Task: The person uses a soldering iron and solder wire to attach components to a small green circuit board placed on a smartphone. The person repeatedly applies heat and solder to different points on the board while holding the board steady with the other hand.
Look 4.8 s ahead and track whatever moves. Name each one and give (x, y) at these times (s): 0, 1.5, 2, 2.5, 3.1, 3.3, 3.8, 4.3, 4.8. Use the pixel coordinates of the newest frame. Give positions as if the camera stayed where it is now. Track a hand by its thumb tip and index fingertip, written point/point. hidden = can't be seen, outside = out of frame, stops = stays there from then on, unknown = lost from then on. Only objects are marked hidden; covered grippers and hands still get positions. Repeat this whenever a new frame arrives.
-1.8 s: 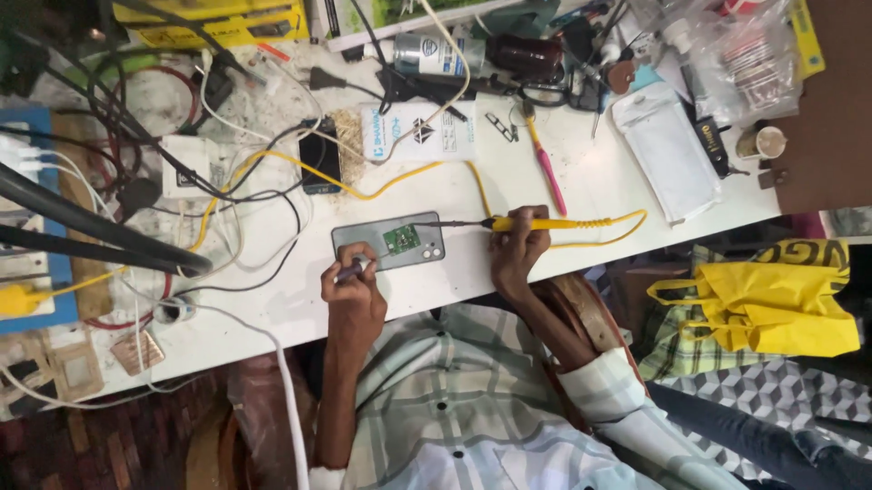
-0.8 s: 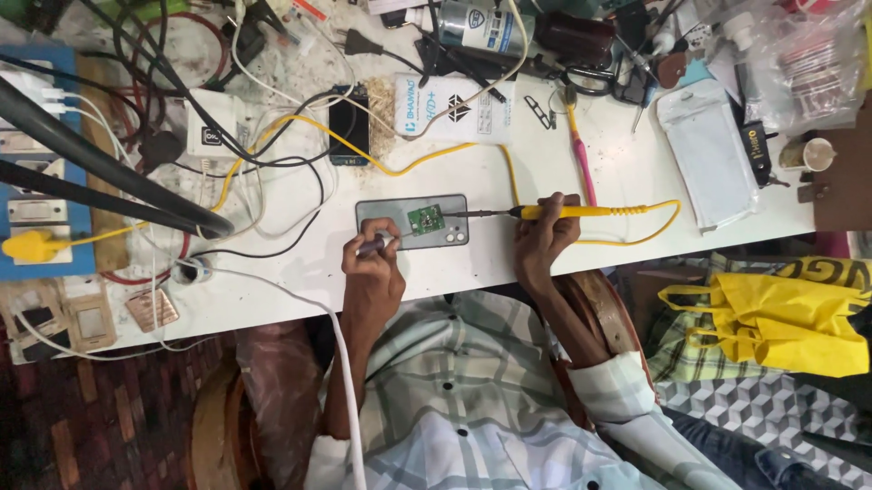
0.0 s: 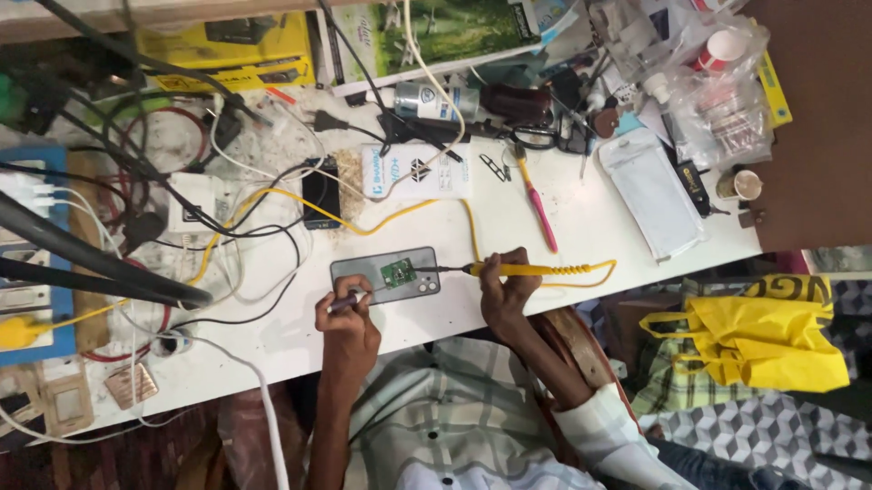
left hand: (362, 307)/(341, 298) (361, 302)/(338, 293) (363, 301)/(343, 296) (363, 303)/(343, 296) (368, 307)/(358, 300) (370, 312)/(365, 303) (367, 310)/(357, 301) (369, 306)/(367, 308) (367, 310)/(346, 291)
right hand: (492, 255)/(495, 267) (519, 259)/(506, 265) (512, 259)/(504, 267) (508, 258)/(502, 267) (507, 261)/(508, 272) (506, 261)/(507, 272) (500, 264)/(501, 277) (496, 260)/(499, 274) (487, 266)/(491, 279)

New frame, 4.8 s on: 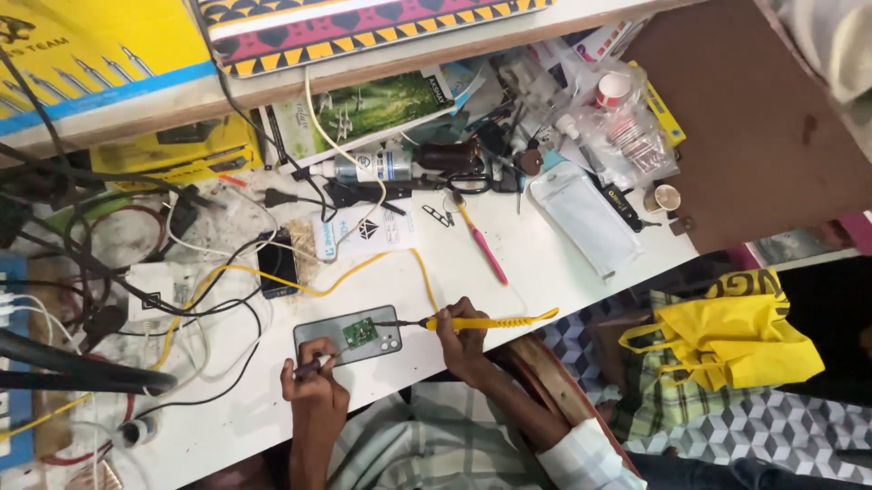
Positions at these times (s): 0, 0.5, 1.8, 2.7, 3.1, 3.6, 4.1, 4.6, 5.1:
yellow soldering iron: (461, 323) (454, 330) (462, 334) (452, 327) (452, 317) (460, 322) (449, 304) (447, 325) (446, 328)
purple precision screwdriver: (311, 367) (304, 370) (310, 371) (481, 423) (592, 457) (493, 407) (384, 353) (473, 376) (267, 382)
left hand: (329, 373)/(304, 357) (324, 381)/(298, 368) (325, 371)/(300, 362) outside/(682, 476) (579, 464)/(598, 440) (379, 412)/(368, 385) (566, 414)/(564, 381) (414, 334)/(406, 310) (273, 383)/(280, 370)

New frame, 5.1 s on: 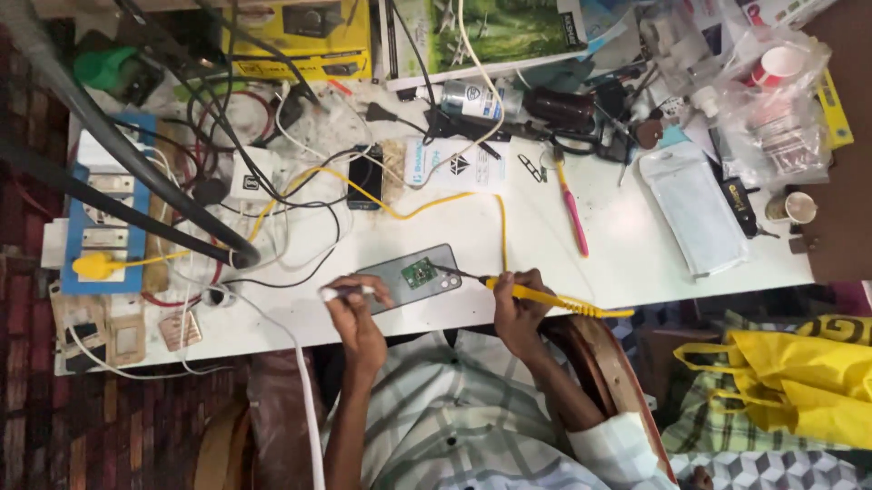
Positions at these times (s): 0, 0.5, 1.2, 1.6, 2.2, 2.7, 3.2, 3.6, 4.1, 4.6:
yellow soldering iron: (523, 291) (523, 297) (546, 292) (544, 287) (540, 286) (536, 292) (554, 279) stops
purple precision screwdriver: (350, 290) (387, 286) (385, 294) (389, 299) (389, 299) (379, 294) (381, 285) (381, 290) (388, 291) (389, 295)
left hand: (356, 293)/(362, 283) (391, 285)/(397, 280) (390, 293)/(393, 281) (395, 297)/(402, 292) (393, 299)/(396, 294) (386, 297)/(385, 283) (388, 290)/(386, 284) (388, 292)/(389, 281) (393, 297)/(398, 283) (396, 294)/(403, 287)
right hand: (505, 275)/(510, 289) (506, 278)/(512, 296) (545, 275)/(535, 283) (539, 272)/(536, 279) (533, 272)/(530, 285) (528, 274)/(524, 285) (554, 264)/(545, 273) (545, 261)/(536, 270) stops

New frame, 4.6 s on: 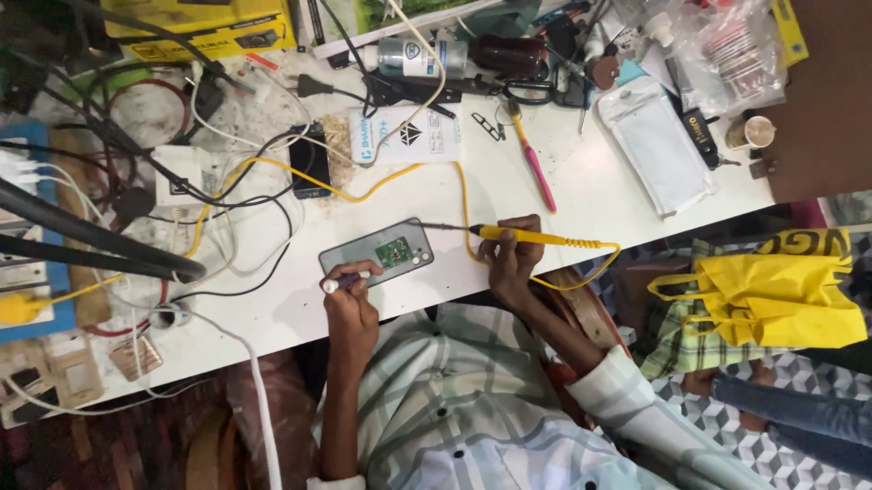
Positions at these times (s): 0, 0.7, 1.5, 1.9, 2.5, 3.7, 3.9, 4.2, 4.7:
left hand: (354, 278)/(361, 270) (352, 281)/(357, 271) (357, 281)/(353, 268) (356, 278)/(353, 266) (357, 280)/(361, 268) (353, 279)/(345, 268) (354, 284)/(345, 272) (352, 284)/(341, 270) (348, 284)/(347, 274)
right hand: (509, 224)/(504, 225) (509, 229)/(504, 235) (512, 230)/(502, 237) (505, 228)/(498, 236) (507, 229)/(502, 238) (504, 233)/(498, 242) (501, 233)/(497, 242) (503, 233)/(495, 242) (499, 228)/(490, 238)

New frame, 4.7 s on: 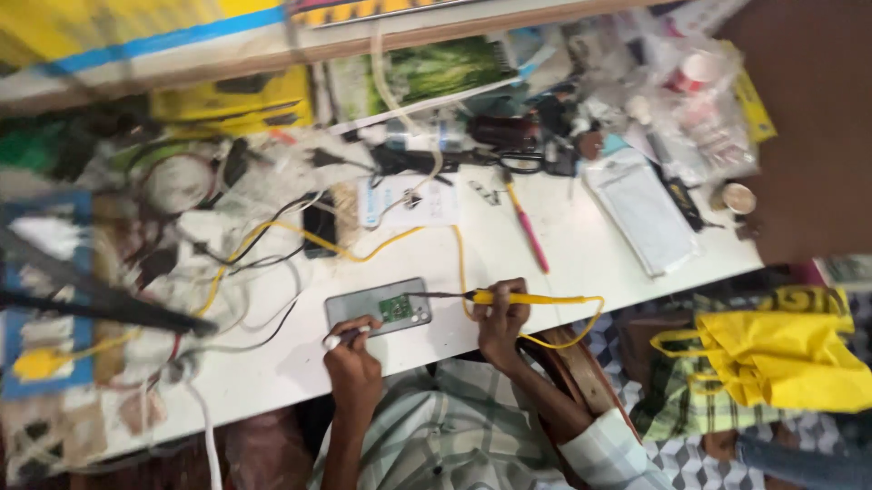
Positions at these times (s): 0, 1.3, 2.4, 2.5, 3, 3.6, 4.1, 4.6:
left hand: (357, 339)/(356, 330) (354, 339)/(331, 322) (360, 339)/(342, 318) (360, 337)/(337, 329) (364, 338)/(369, 331) (361, 337)/(361, 323) (360, 340)/(355, 323) (355, 337)/(339, 319)

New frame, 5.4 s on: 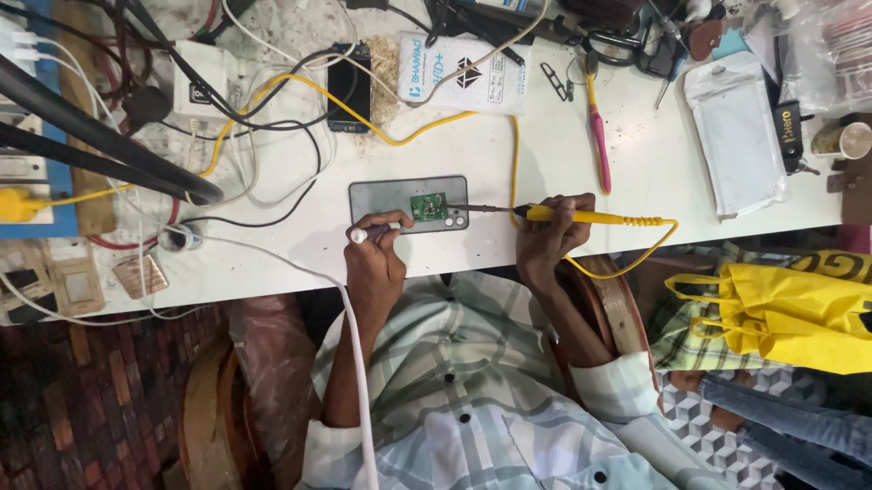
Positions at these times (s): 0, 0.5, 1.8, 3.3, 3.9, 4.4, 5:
left hand: (385, 227)/(356, 204) (384, 222)/(384, 214) (389, 225)/(388, 217) (386, 224)/(382, 216) (389, 225)/(375, 202) (393, 228)/(391, 219) (389, 228)/(393, 222)

